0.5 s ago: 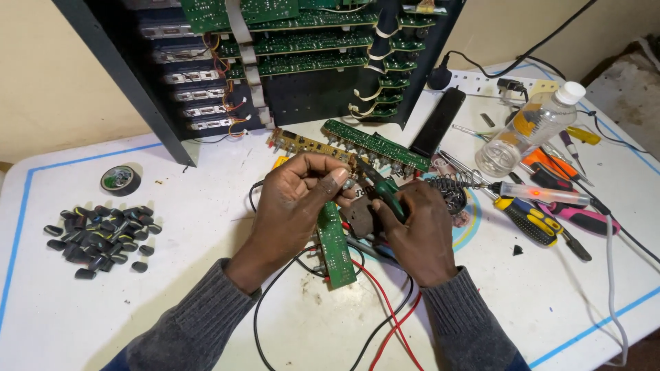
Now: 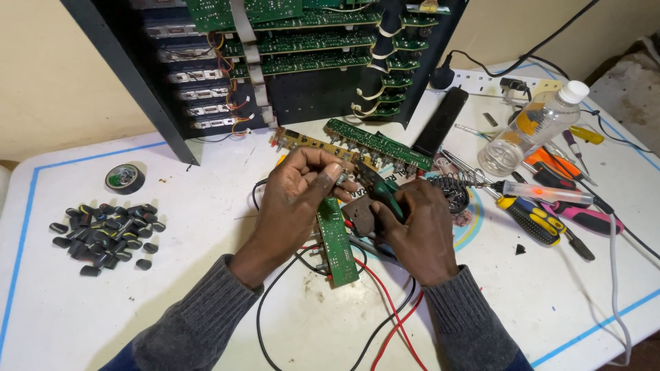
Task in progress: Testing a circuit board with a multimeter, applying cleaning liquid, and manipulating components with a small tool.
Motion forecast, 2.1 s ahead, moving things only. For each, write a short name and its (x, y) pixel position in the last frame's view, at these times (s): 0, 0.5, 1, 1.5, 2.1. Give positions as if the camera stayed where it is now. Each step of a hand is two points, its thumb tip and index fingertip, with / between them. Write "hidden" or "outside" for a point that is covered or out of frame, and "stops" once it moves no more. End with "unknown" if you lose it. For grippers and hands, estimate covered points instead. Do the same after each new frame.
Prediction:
green-handled pliers: (382, 190) (386, 190) (387, 190) (392, 201) (392, 201)
soldering iron with clear handle: (539, 193) (539, 193) (539, 193) (539, 193) (555, 193)
left hand: (336, 169)/(342, 164) (286, 138)/(280, 129) (242, 202)/(246, 194) (301, 196)/(295, 185) (309, 202)/(311, 198)
right hand: (376, 200)/(392, 207) (383, 199)/(403, 203) (371, 208)/(380, 211) (428, 186)/(433, 182) (572, 179)/(546, 175)

